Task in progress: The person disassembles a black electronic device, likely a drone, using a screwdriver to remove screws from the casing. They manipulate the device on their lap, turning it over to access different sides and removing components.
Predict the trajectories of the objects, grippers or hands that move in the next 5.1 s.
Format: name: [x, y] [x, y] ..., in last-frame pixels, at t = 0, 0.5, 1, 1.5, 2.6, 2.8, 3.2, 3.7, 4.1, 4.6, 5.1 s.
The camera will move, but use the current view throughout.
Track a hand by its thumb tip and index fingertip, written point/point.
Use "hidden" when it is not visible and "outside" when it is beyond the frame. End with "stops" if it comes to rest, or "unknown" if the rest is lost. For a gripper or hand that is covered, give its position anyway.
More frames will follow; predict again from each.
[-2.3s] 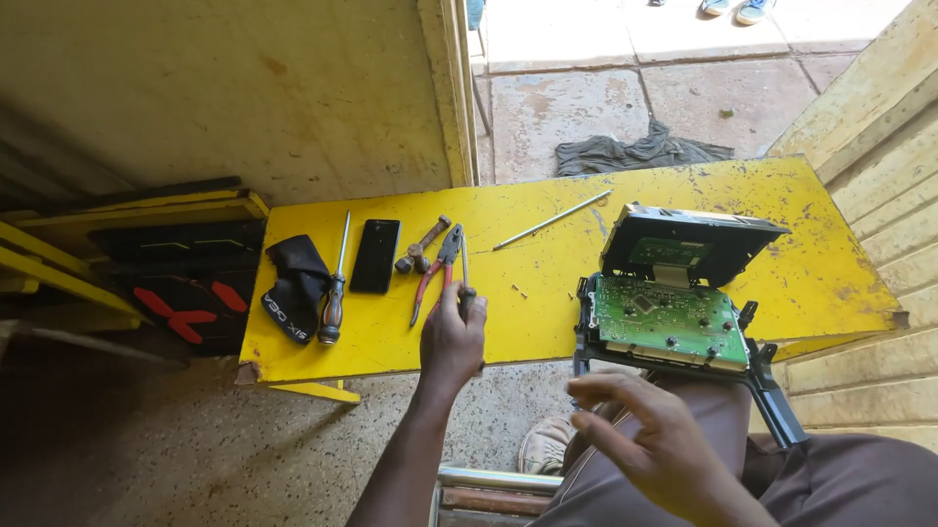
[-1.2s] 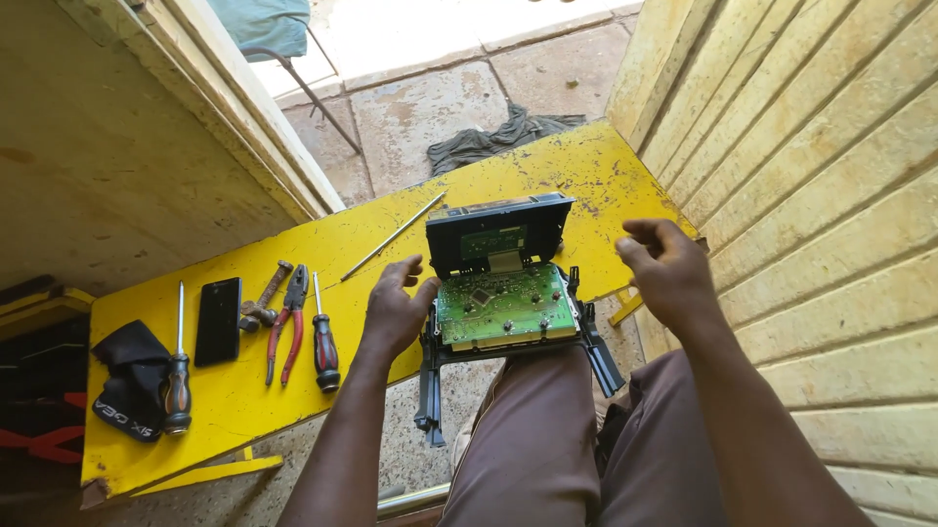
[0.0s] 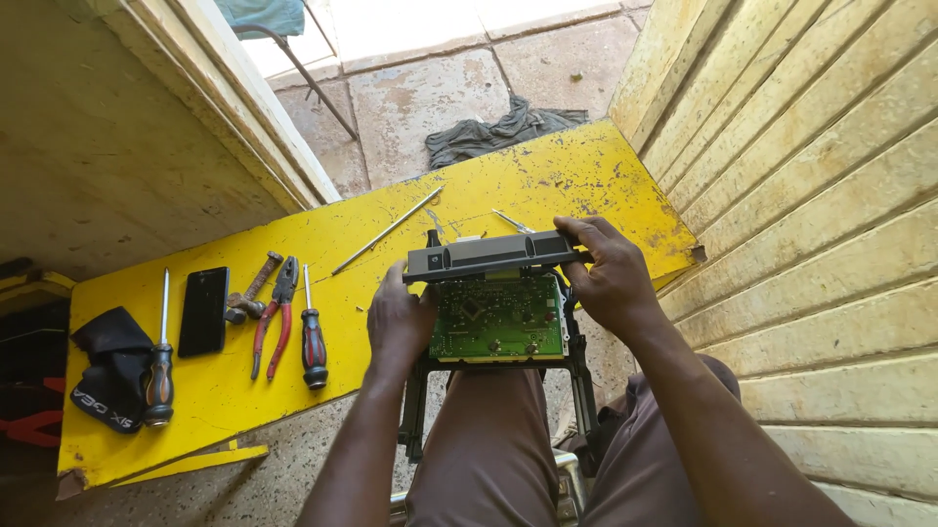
black electronic device with circuit board: [495, 300] [491, 305] [490, 310] [491, 313] [502, 315] [501, 315] [492, 316] [482, 323] [475, 327] [474, 335] [485, 334]
left hand: [428, 289]/[410, 269] [554, 335]/[534, 290] [558, 333]/[535, 288] [558, 329]/[539, 276] [574, 326]/[541, 314] [557, 371]/[530, 353] [412, 350]/[419, 345] [429, 315]/[424, 309] [399, 334]/[421, 322] [420, 331]/[428, 331] [430, 333]/[399, 319]
right hand: [565, 254]/[558, 217] [564, 257]/[556, 220] [562, 256]/[553, 224] [559, 271]/[551, 239] [581, 304]/[569, 271] [585, 333]/[573, 296] [561, 372]/[563, 315] [582, 335]/[577, 331] [564, 337]/[572, 324] [562, 345]/[574, 321] [585, 320]/[582, 312]

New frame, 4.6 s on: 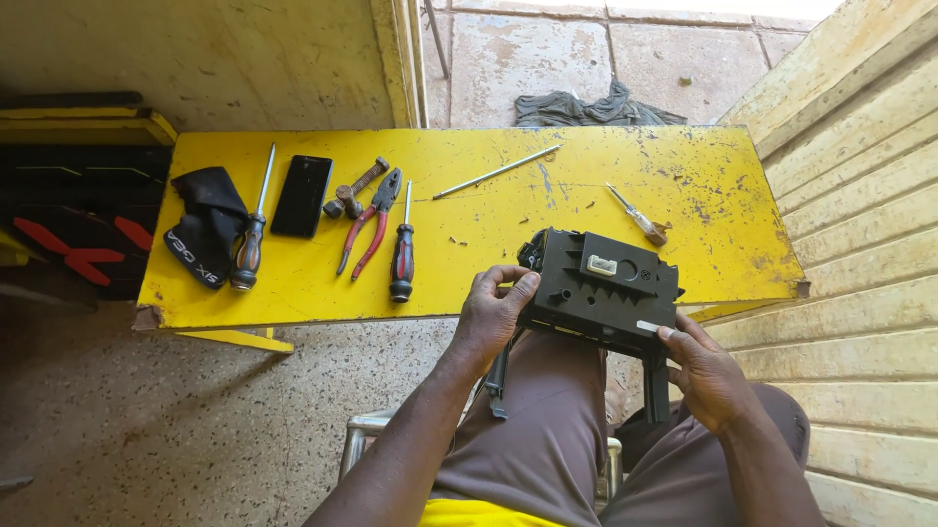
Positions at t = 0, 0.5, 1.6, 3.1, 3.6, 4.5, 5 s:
black electronic device with circuit board: [601, 293] [601, 296] [593, 297] [576, 236] [577, 250] [578, 257] [576, 258]
left hand: [533, 275]/[532, 278] [539, 280]/[499, 259] [556, 277]/[540, 279] [517, 249]/[505, 257] [514, 258]/[508, 260] [462, 277]/[467, 268] [468, 278]/[465, 271]
right hand: [666, 330]/[671, 313] [682, 315]/[670, 309] [659, 293]/[641, 313] [629, 256]/[636, 287] [630, 251]/[633, 284] [656, 273]/[649, 278] [664, 287]/[647, 287]

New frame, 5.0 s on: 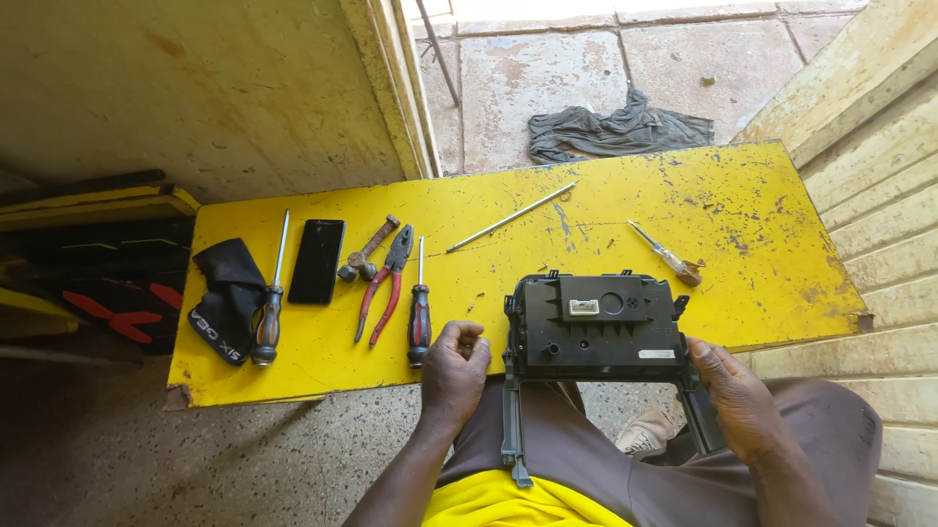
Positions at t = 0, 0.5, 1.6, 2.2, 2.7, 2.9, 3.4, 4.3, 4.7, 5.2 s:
left hand: [484, 340]/[481, 330] [474, 315]/[468, 297] [472, 305]/[464, 310] [500, 331]/[495, 338] [590, 396]/[589, 410] [579, 394]/[587, 415] [559, 407]/[584, 403] [545, 345]/[499, 334] [556, 356]/[546, 367] [566, 364]/[553, 363]
right hand: [698, 344]/[679, 337] [721, 347]/[693, 352] [740, 349]/[729, 354] [696, 381]/[700, 371] [588, 417]/[590, 392] [585, 417]/[589, 402] [588, 403]/[576, 402] [590, 387]/[584, 375] [592, 383]/[590, 373] [594, 390]/[595, 382]

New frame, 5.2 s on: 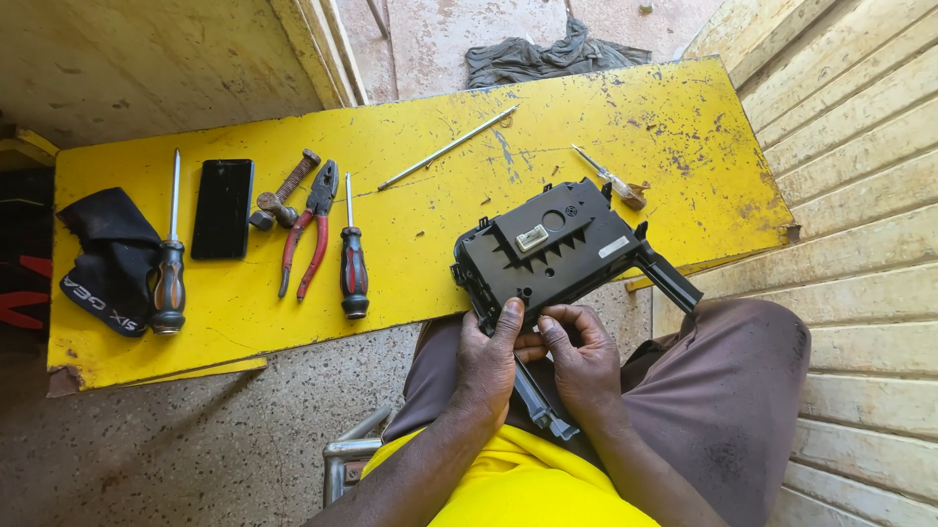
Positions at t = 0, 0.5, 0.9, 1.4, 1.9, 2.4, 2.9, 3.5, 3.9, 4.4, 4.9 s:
left hand: [515, 295]/[503, 298] [505, 293]/[500, 299] [514, 290]/[504, 296] [524, 333]/[496, 365] [543, 279]/[569, 281] [534, 286]/[568, 283] [533, 288]/[563, 288] stops
right hand: [546, 320]/[547, 312] [552, 315]/[551, 310] [559, 309]/[556, 305] [560, 294]/[555, 299] [561, 302]/[554, 299] stops

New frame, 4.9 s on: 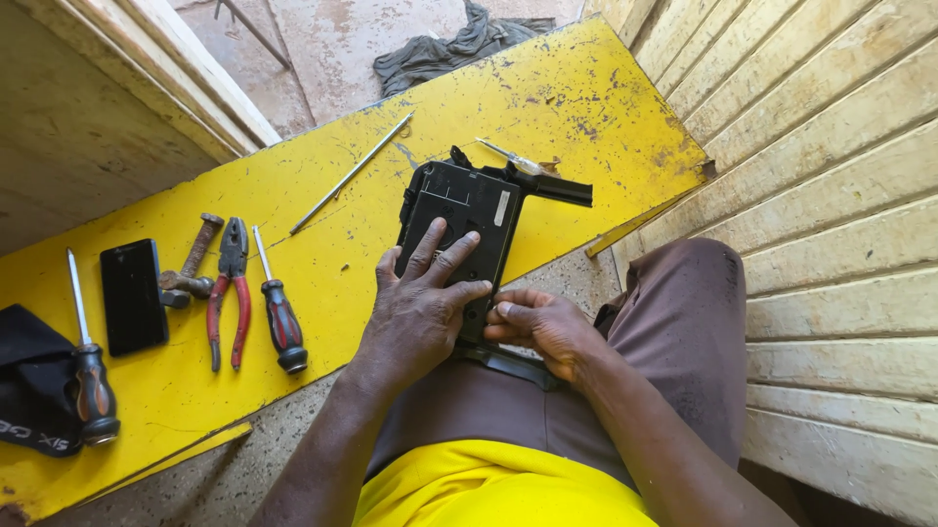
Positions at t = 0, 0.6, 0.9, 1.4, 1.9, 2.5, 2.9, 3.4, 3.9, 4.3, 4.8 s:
screwdriver with red and black handle: [278, 309] [278, 309] [275, 293] [579, 198] [592, 273] [547, 265] [533, 266] [533, 274] [539, 289] [535, 298] [523, 290]
left hand: [457, 300]/[489, 292] [465, 297]/[487, 289] [464, 304]/[489, 284] [465, 314]/[488, 280] [493, 332]/[494, 283] [495, 335]/[494, 281] [494, 334]/[491, 281] [496, 331]/[494, 281] [492, 327]/[496, 278] [492, 327]/[499, 259] [496, 322]/[495, 274]
right hand: [498, 308]/[497, 299] [251, 362]/[302, 317] [272, 340]/[308, 287] [625, 250]/[634, 180] [598, 294]/[609, 227] [534, 291]/[529, 231] [522, 290]/[510, 236] [519, 297]/[499, 256] [513, 312]/[552, 268] [517, 309]/[511, 281] [509, 307]/[542, 282]

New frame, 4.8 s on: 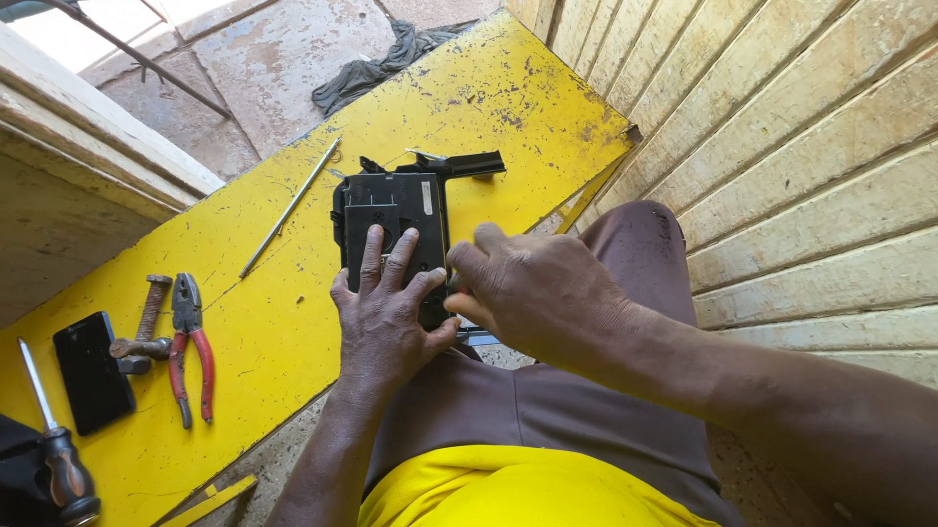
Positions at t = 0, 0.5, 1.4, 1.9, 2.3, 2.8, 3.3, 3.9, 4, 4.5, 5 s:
screwdriver with red and black handle: [456, 284] [480, 278] [478, 288] [545, 257] [548, 246] [562, 247] [578, 246] [606, 244] [596, 243] [546, 256] [538, 264]
tiny screw: [299, 300] [299, 300] [299, 300] hidden hidden hidden [458, 205] hidden hidden hidden hidden
left hand: [454, 321]/[444, 275] [454, 321]/[444, 276] [450, 319]/[444, 281] [434, 332]/[419, 276] [298, 299]/[299, 297] [309, 273]/[307, 259] [451, 218]/[455, 210] [452, 255]/[453, 251] [453, 259]/[456, 254] [438, 271]/[439, 266] [439, 280]/[439, 273]
right hand: [449, 304]/[472, 273] [450, 296]/[515, 270] [467, 301]/[475, 265] [587, 285]/[570, 239] [604, 269]/[578, 246] [605, 266]/[591, 244] [625, 260]/[612, 246] [571, 285]/[566, 255] [552, 268]/[557, 266] [517, 294]/[517, 276] [514, 303]/[512, 285]

